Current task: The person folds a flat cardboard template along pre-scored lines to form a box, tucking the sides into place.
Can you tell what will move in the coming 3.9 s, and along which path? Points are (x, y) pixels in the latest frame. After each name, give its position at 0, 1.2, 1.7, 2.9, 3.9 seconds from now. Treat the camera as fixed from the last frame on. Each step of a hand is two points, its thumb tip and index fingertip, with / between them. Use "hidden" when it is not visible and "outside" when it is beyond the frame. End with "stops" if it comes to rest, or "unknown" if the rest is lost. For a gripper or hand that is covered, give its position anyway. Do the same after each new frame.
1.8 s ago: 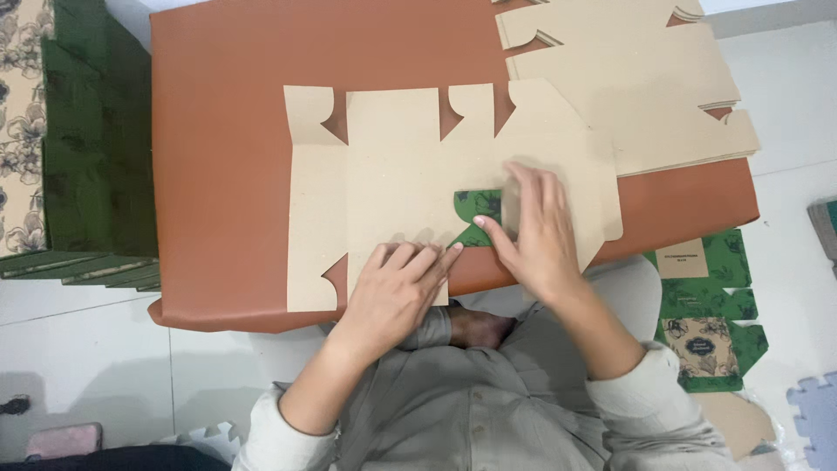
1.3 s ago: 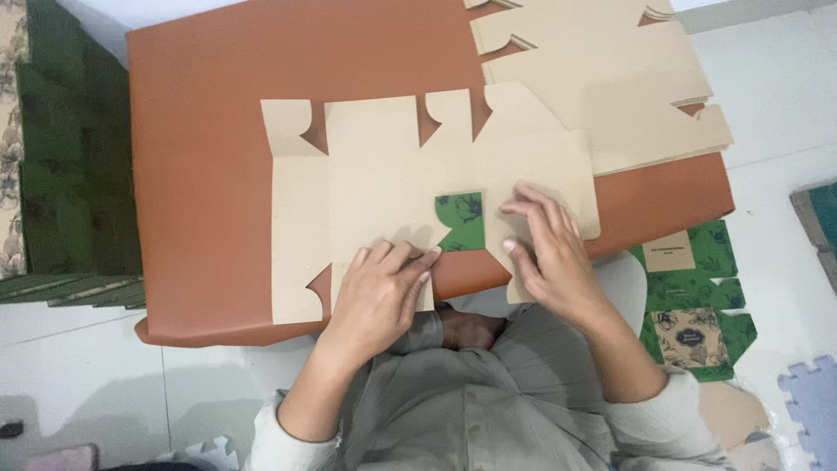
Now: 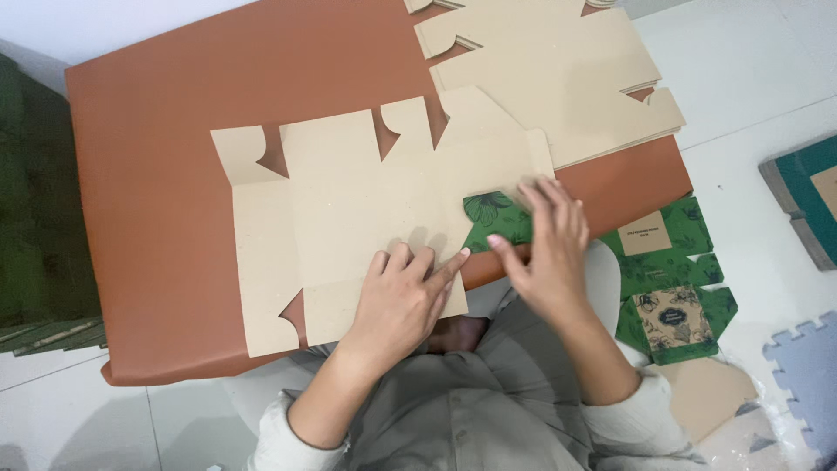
tan cardboard box template with green printed outside: (390, 209) (346, 204) (345, 199) (334, 196) (357, 207)
left hand: (451, 284)/(464, 260) (316, 382)/(294, 328) (274, 324)/(268, 334) (287, 331)/(273, 351) (339, 362)/(331, 318)
right hand: (489, 238)/(519, 186) (343, 361)/(302, 307) (294, 366)/(302, 311) (329, 356)/(303, 304) (450, 321)/(467, 298)

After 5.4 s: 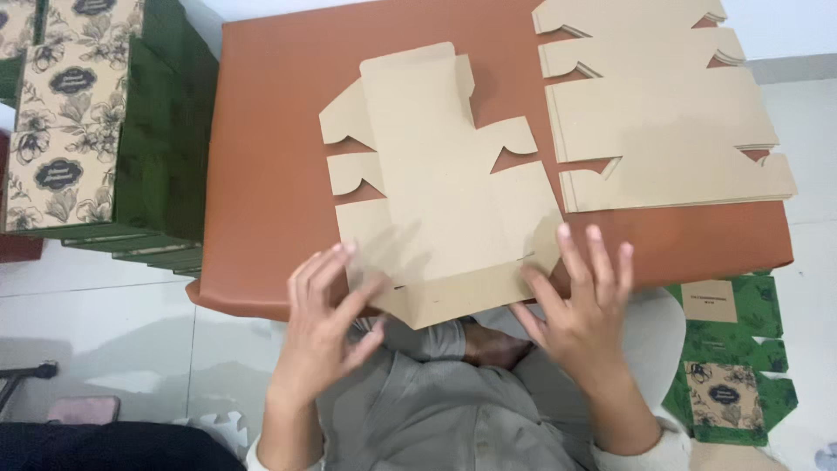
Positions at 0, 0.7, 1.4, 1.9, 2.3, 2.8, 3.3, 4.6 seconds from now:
tan cardboard box template with green printed outside: (434, 190) (441, 195) (437, 197) (434, 186) (445, 171) (477, 146) (474, 144) (480, 139)
left hand: (385, 315)/(382, 279) (372, 324)/(386, 298) (418, 351)/(393, 305) (412, 314)/(404, 289) (365, 259)/(371, 277) (381, 211)/(392, 174) (441, 235)/(428, 227) (433, 216)/(431, 209)
right hand: (509, 296)/(529, 273) (515, 297)/(508, 286) (522, 299)/(527, 311) (528, 281)/(488, 243) (512, 278)/(505, 242) (460, 254)/(458, 242) (449, 231)/(439, 229) (466, 211)/(459, 202)

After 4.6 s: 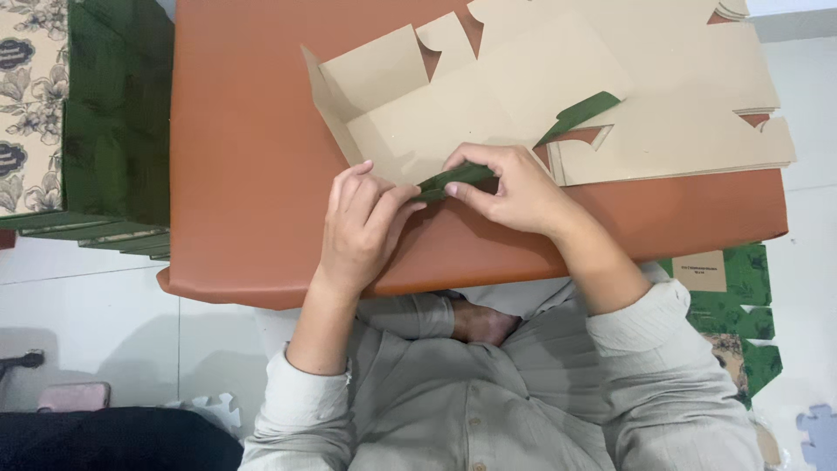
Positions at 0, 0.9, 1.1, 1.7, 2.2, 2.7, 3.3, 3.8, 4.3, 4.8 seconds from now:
tan cardboard box template with green printed outside: (464, 111) (464, 106) (462, 106) (465, 107) (461, 122) (412, 102) (412, 136) (402, 143) (390, 159) (386, 160)
left hand: (417, 197)/(413, 189) (421, 202)/(407, 205) (427, 202)/(413, 204) (428, 193)/(436, 172) (413, 219)/(398, 153) (315, 217)/(345, 199) (432, 230)/(422, 231) (438, 226)/(442, 229) (452, 223)/(455, 228) (449, 229)/(470, 231)
right hand: (452, 190)/(444, 181) (450, 193)/(446, 188) (448, 193)/(443, 189) (446, 180)/(440, 187) (449, 202)/(443, 204) (496, 157)/(489, 112) (490, 267)/(454, 285) (503, 233)/(493, 234) (502, 219)/(499, 222) (494, 218)/(491, 224)

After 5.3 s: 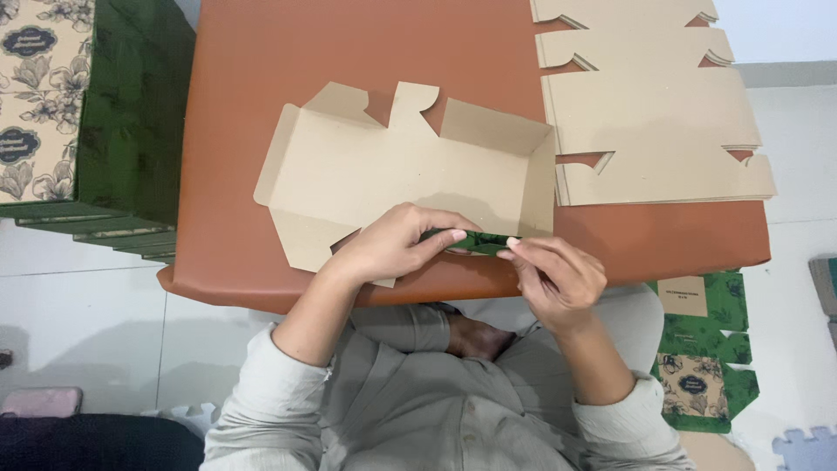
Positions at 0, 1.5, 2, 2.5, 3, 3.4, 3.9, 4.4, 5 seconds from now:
tan cardboard box template with green printed outside: (411, 175) (413, 172) (401, 185) (404, 187) (407, 193) (407, 193) (408, 196) (392, 178) (412, 164)
left hand: (461, 233)/(485, 240) (481, 245)/(487, 250) (481, 253)/(490, 258) (480, 251)/(491, 260) (483, 255)/(491, 264) (485, 256)/(496, 266) (458, 262)/(467, 260) (404, 281)/(385, 243) (370, 296)/(380, 273)
right hand: (506, 242)/(510, 247) (531, 256)/(531, 250) (529, 253)/(534, 253) (523, 258)/(533, 255) (518, 257)/(525, 259) (515, 264)/(518, 268) (506, 260)/(507, 244) (448, 287)/(448, 272) (518, 253)/(507, 211)

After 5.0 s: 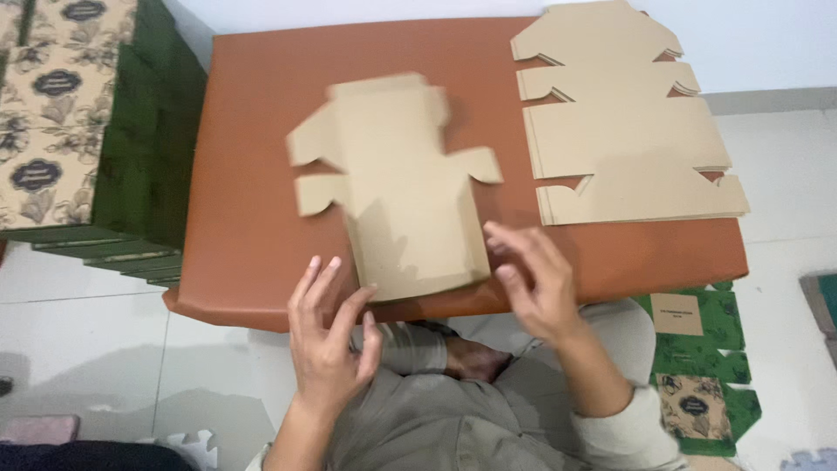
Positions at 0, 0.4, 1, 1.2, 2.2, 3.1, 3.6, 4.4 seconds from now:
tan cardboard box template with green printed outside: (403, 190) (415, 187) (416, 178) (405, 162) (393, 147) (396, 140) (398, 146) (381, 137)
left hand: (365, 314)/(374, 291) (484, 310)/(455, 285) (477, 297)/(460, 277) (477, 278)/(459, 253) (328, 116)/(318, 117) (328, 132)/(344, 100) (353, 118)/(362, 79) (353, 129)/(349, 106)
right hand: (502, 269)/(491, 231) (491, 158)/(498, 168) (481, 161)/(493, 169) (449, 167)/(478, 141) (462, 92)/(487, 100) (458, 99)/(456, 81) (454, 125)/(453, 91) (436, 130)/(429, 109)

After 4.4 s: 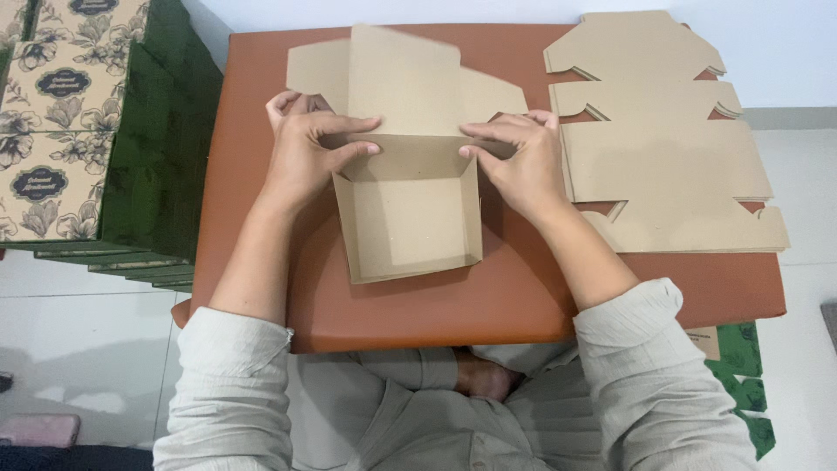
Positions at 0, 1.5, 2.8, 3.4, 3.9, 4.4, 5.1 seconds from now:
tan cardboard box template with green printed outside: (407, 157) (425, 141) (437, 143) (449, 148) stops
left hand: (377, 148)/(375, 124) (408, 227)/(405, 224) (423, 222)/(426, 220) (427, 223)/(431, 223) (426, 240)/(428, 232) (415, 236)/(432, 217) (419, 239)/(445, 217)
right hand: (465, 152)/(460, 130) (461, 203)/(456, 199) (453, 201)/(456, 211) (453, 206)/(447, 215) (456, 206)/(446, 211) (464, 209)/(448, 212) (465, 216)/(447, 226)

